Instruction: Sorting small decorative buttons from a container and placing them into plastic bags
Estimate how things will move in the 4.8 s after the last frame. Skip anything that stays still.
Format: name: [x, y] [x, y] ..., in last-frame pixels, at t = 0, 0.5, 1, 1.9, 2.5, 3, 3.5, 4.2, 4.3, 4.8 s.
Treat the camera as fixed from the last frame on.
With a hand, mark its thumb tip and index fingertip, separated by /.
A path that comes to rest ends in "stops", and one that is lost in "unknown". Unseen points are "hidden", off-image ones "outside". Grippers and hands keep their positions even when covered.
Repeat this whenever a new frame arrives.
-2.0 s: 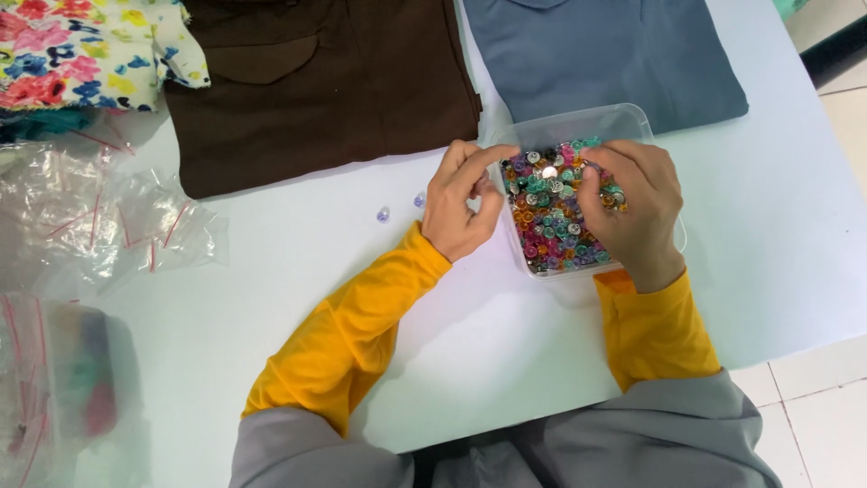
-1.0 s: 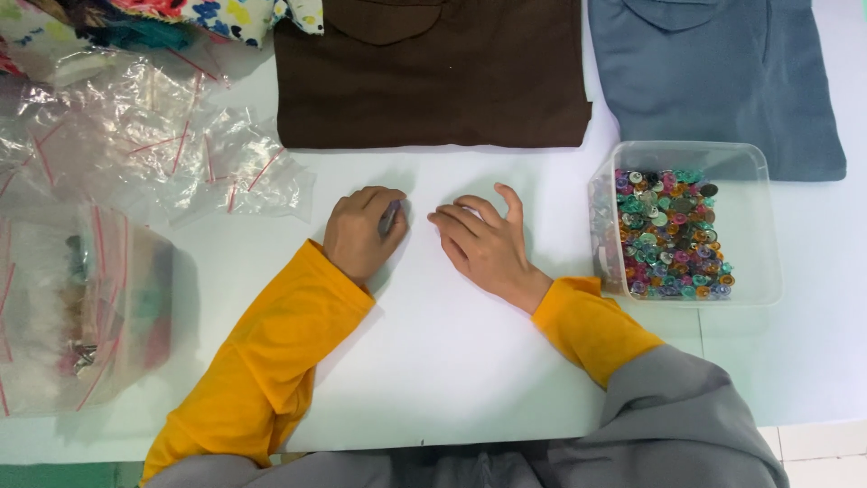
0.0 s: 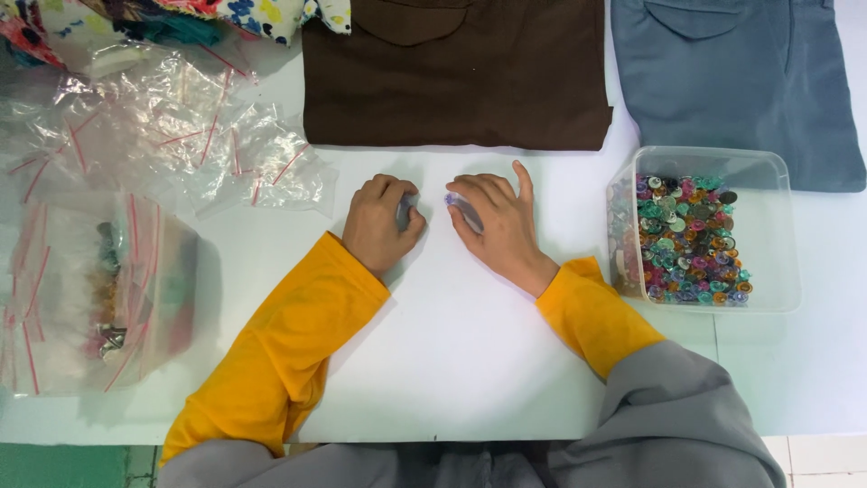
left hand: [413, 209]/[413, 194] [448, 242]/[456, 227] [682, 259]/[696, 223] [646, 230]/[659, 212] [660, 238]/[671, 211] [651, 227]/[658, 224] [695, 254]/[694, 241] [673, 233]/[669, 236] [674, 232]/[667, 239] [674, 237]/[656, 247]
right hand: [450, 205]/[448, 188] [506, 235]/[503, 230] [732, 214]/[726, 195] [696, 244]/[700, 210] [744, 213]/[737, 193] [702, 239]/[695, 222] [744, 212]/[741, 195] [734, 229]/[723, 209] [738, 220]/[730, 201] [711, 239]/[709, 219]

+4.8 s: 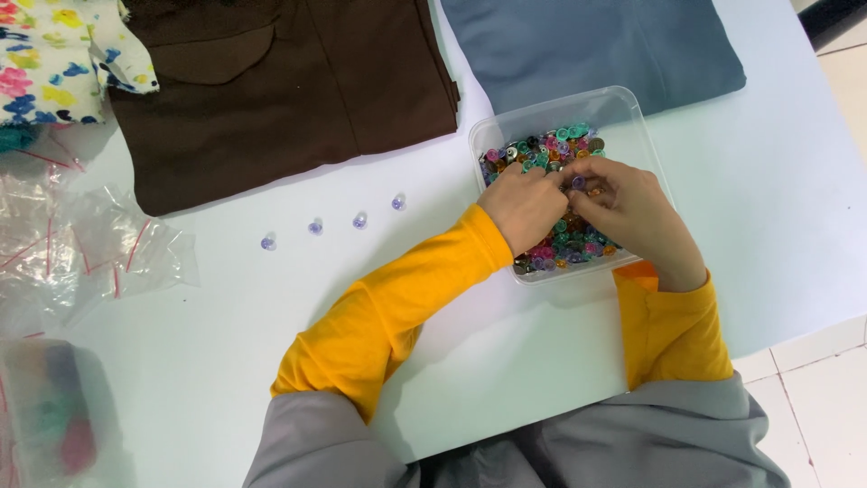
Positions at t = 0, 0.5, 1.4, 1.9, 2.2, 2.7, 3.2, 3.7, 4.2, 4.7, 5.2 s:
translucent purple button: [578, 182] [635, 144] [423, 231] [407, 223] [414, 219] [419, 220] stops
left hand: [554, 202]/[539, 217] [539, 196]/[539, 195] [362, 251]/[353, 224] [381, 242]/[356, 217] [385, 240]/[367, 222] [382, 246]/[363, 222] [497, 271]/[493, 251] [543, 240]/[553, 190] [555, 195]/[553, 180] [550, 177]/[554, 167] [534, 211]/[540, 193]
right hand: [573, 201]/[567, 181] [645, 156]/[639, 143] [409, 243]/[400, 227] [395, 231]/[382, 210] [394, 229]/[391, 217] [394, 236]/[395, 219] [516, 259]/[509, 244] [557, 254]/[554, 176] [571, 197]/[559, 159] [583, 189]/[571, 163] [557, 221]/[556, 197]

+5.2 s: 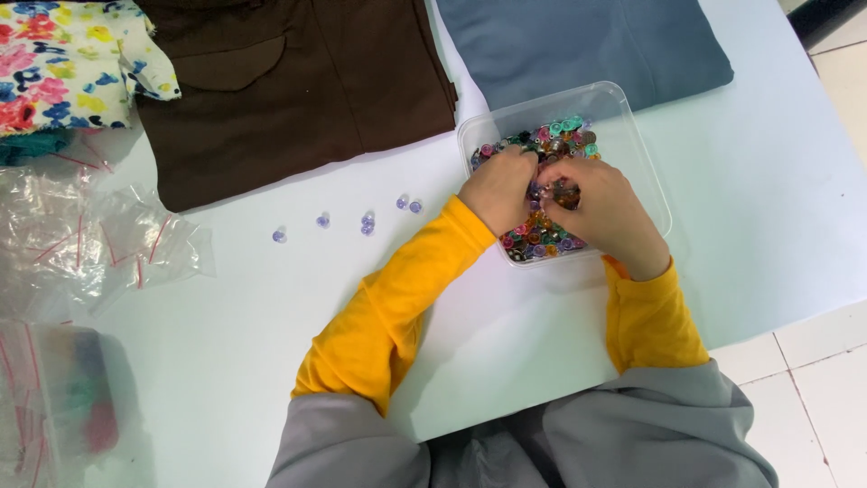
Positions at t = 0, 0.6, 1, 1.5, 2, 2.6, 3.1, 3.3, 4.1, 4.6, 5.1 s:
left hand: [523, 198]/[528, 181] [530, 179]/[526, 188] [531, 192]/[524, 193] [505, 185]/[508, 184] [302, 263]/[304, 252] [279, 252]/[276, 244] [282, 252]/[256, 224] [285, 252]/[275, 232] [286, 263]/[265, 237] [489, 257]/[488, 230] [521, 197]/[527, 184]
right hand: [541, 204]/[540, 181] [544, 204]/[546, 189] [547, 197]/[549, 182] [544, 197]/[539, 176] [373, 297]/[371, 301] [311, 238]/[307, 232] [299, 235]/[292, 219] [298, 236]/[298, 223] [334, 253]/[333, 240] [513, 226]/[514, 176] [529, 235]/[531, 158]

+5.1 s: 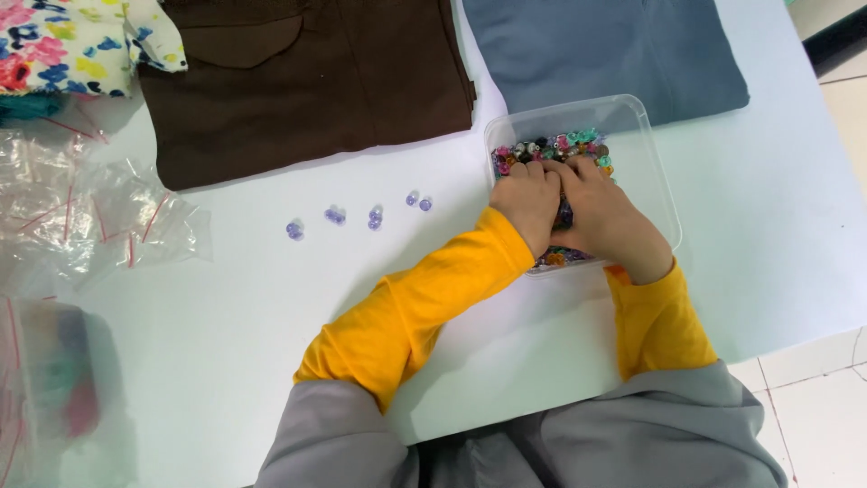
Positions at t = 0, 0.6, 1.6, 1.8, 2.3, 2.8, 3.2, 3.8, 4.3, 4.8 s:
translucent purple button: hidden hidden hidden hidden [554, 190] [555, 174] [538, 188] [298, 267] [221, 268] [223, 264]
translucent purple button: hidden hidden hidden hidden [576, 179] [576, 170] [553, 187] [316, 261] [242, 262] [245, 254]
left hand: [533, 206]/[541, 193] [542, 196]/[537, 191] [544, 215]/[542, 209] [544, 211]/[528, 213] [560, 193]/[554, 192] [563, 187]/[563, 174] [541, 197]/[537, 167] [315, 272]/[298, 263] [228, 266]/[218, 262] [231, 263]/[232, 254]
right hand: [539, 245]/[547, 167] [561, 196]/[554, 171] [569, 219]/[566, 196] [565, 222]/[565, 206] [575, 188]/[571, 162] [568, 175]/[568, 166] [547, 194]/[546, 187] [311, 270]/[297, 268] [223, 269]/[217, 265] [227, 245]/[219, 241]

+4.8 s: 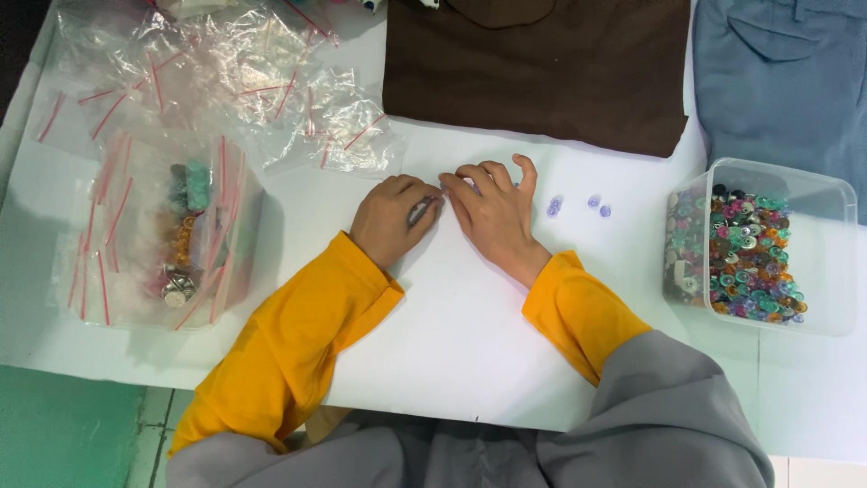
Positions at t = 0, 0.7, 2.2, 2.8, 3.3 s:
small clear zip bag: hidden hidden [357, 151] [460, 236] [457, 224]
left hand: [437, 202]/[437, 194] [438, 204]/[436, 190] [361, 153]/[353, 151] [463, 245]/[465, 237] [473, 236]/[476, 189]
right hand: [451, 185]/[447, 178] [456, 193]/[445, 178] [367, 148]/[365, 140] [465, 230]/[463, 225] [471, 219]/[471, 217]

